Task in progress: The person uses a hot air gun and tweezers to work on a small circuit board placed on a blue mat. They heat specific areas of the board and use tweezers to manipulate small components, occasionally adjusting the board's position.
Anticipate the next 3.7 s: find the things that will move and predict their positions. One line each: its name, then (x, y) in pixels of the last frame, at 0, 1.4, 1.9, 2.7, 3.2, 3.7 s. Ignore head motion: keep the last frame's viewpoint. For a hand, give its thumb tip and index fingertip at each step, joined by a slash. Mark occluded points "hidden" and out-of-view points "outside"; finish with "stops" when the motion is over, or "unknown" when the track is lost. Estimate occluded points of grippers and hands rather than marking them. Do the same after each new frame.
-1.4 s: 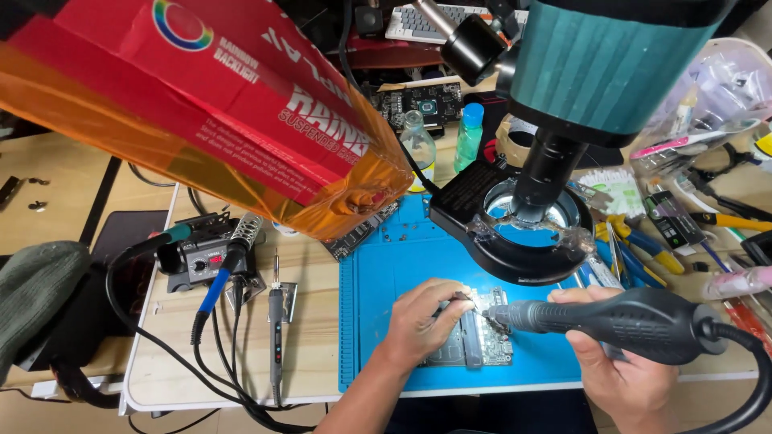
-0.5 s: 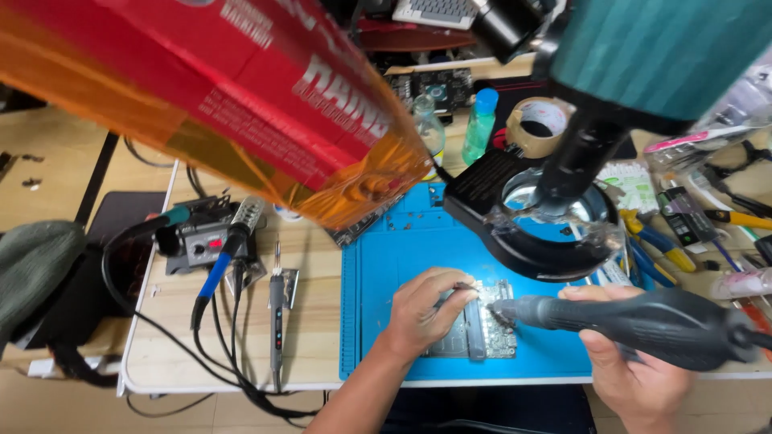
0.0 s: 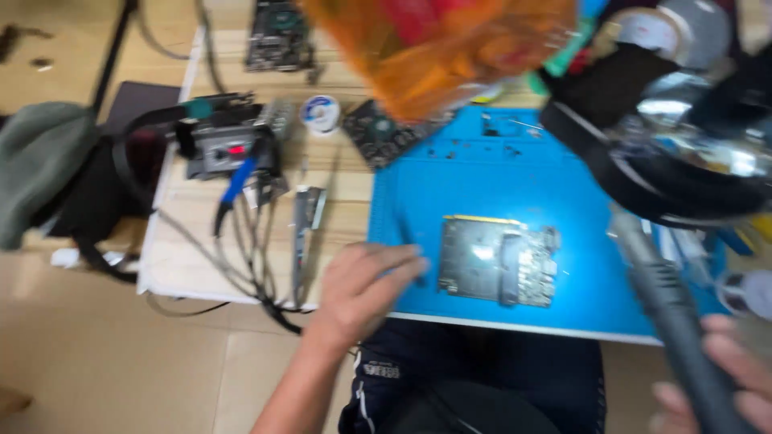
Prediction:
black hot air gun: (675, 325) (415, 353) (410, 342) (410, 335) stops
black tweezers: (408, 241) (362, 227) stops
small black connector plug: hidden hidden (655, 269) (610, 275) (558, 277) (548, 282)
left hand: (407, 278)/(422, 262) (424, 376)/(439, 344) (417, 368)/(433, 336) stops
right hand: (645, 413)/(718, 393) (692, 190)/(679, 202) (640, 262)/(617, 242) (612, 290)/(604, 277) (557, 294)/(558, 283) (547, 296)/(549, 287)

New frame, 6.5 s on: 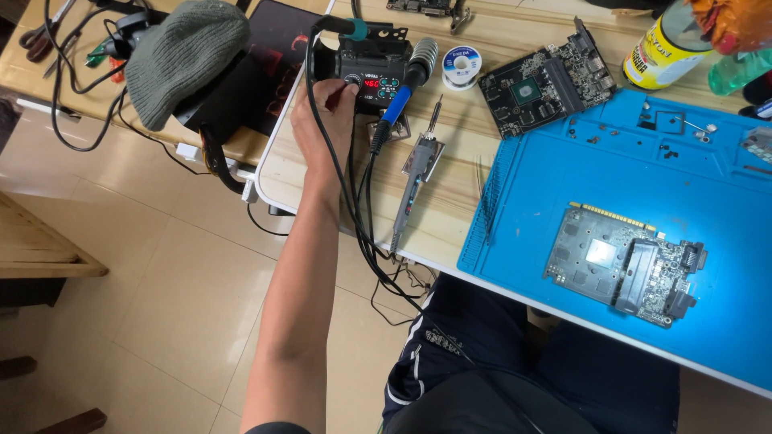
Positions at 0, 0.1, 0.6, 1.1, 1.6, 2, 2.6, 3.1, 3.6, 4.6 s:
black tweezers: (482, 200) (482, 200) (482, 200) (482, 200) (501, 197) (526, 211) (583, 224) (657, 220) (658, 229) (660, 229)
left hand: (353, 88)/(347, 89) (353, 89)/(347, 88) (281, 116)/(267, 104) (451, 227)/(507, 207) (488, 217)/(507, 215) (522, 209)/(524, 200) (596, 232)/(597, 230) (675, 235)/(678, 218) (679, 240)/(674, 227) (675, 235)/(671, 228)

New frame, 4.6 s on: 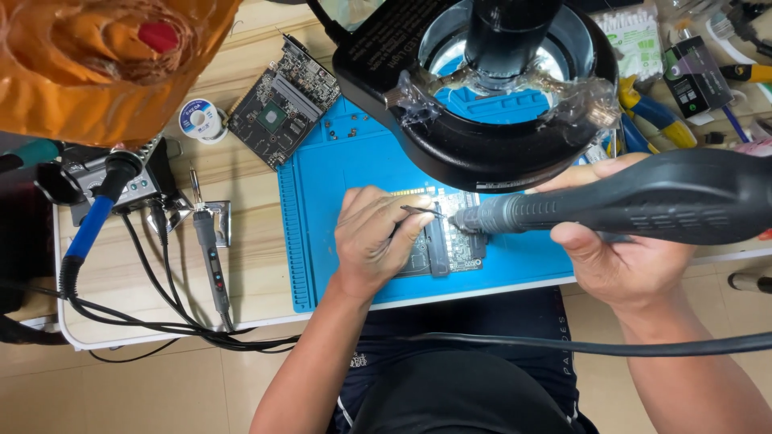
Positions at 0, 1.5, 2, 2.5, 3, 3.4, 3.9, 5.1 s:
black hot air gun: (627, 203) (608, 200) (630, 209) (615, 215) (614, 216) (614, 214) (611, 218) (596, 218)
right hand: (555, 226)/(554, 192) (555, 227)/(547, 195) (560, 229)/(553, 196) (548, 235)/(554, 195) (553, 238)/(578, 189) (554, 237)/(593, 182) (546, 241)/(591, 186) (546, 240)/(540, 202)

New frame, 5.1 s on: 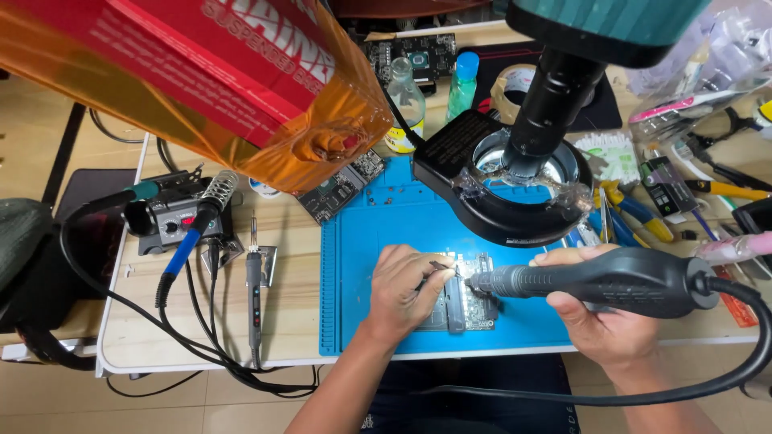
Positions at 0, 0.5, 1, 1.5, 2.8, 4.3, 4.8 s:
right hand: (552, 294)/(547, 266) (554, 295)/(544, 267) (554, 293)/(546, 266) (551, 293)/(543, 266) (555, 291)/(569, 256) (554, 293)/(543, 266) (553, 293)/(543, 269)

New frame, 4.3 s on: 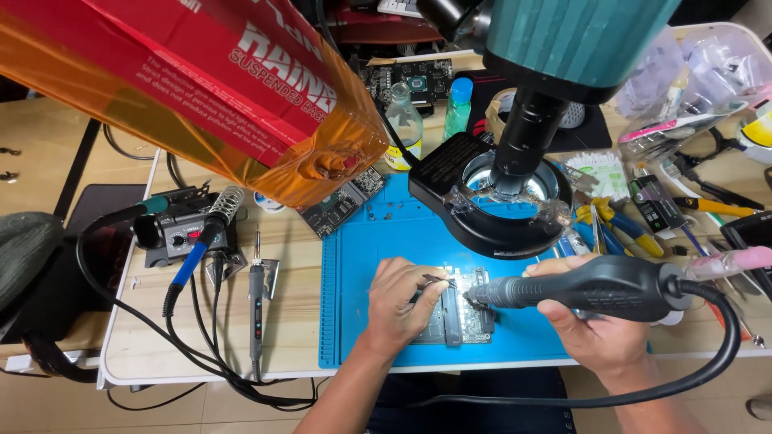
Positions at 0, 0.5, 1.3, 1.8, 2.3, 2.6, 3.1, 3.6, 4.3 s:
black hot air gun: (577, 288) (578, 288) (580, 285) (577, 286) (595, 281) (592, 282) stops
right hand: (543, 303)/(533, 278) (542, 304)/(534, 281) (544, 300)/(539, 276) (543, 299)/(535, 276) (545, 291)/(544, 271) (544, 294)/(553, 268) (541, 296)/(566, 256) (541, 296)/(571, 254) (539, 293)/(559, 259)

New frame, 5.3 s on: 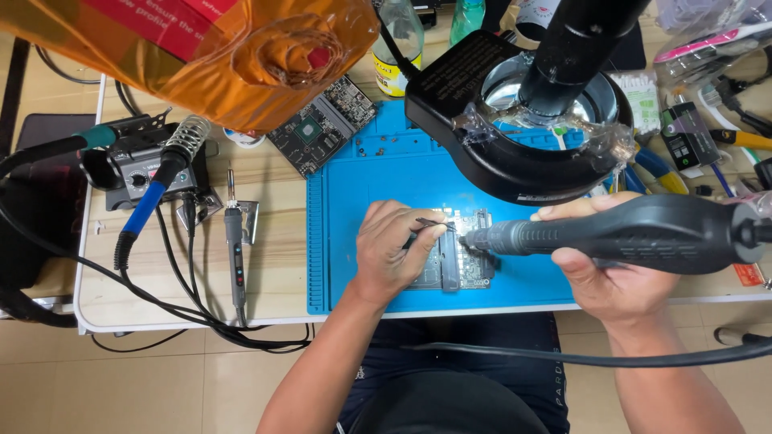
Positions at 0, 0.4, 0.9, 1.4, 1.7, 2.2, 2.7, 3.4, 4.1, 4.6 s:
right hand: (560, 251)/(600, 204) (561, 254)/(601, 204) (561, 248)/(565, 219) (562, 250)/(572, 220) (562, 249)/(568, 221) (562, 248)/(569, 222) (569, 247)/(575, 217) (576, 247)/(613, 203) (579, 246)/(613, 202) (571, 249)/(611, 206)

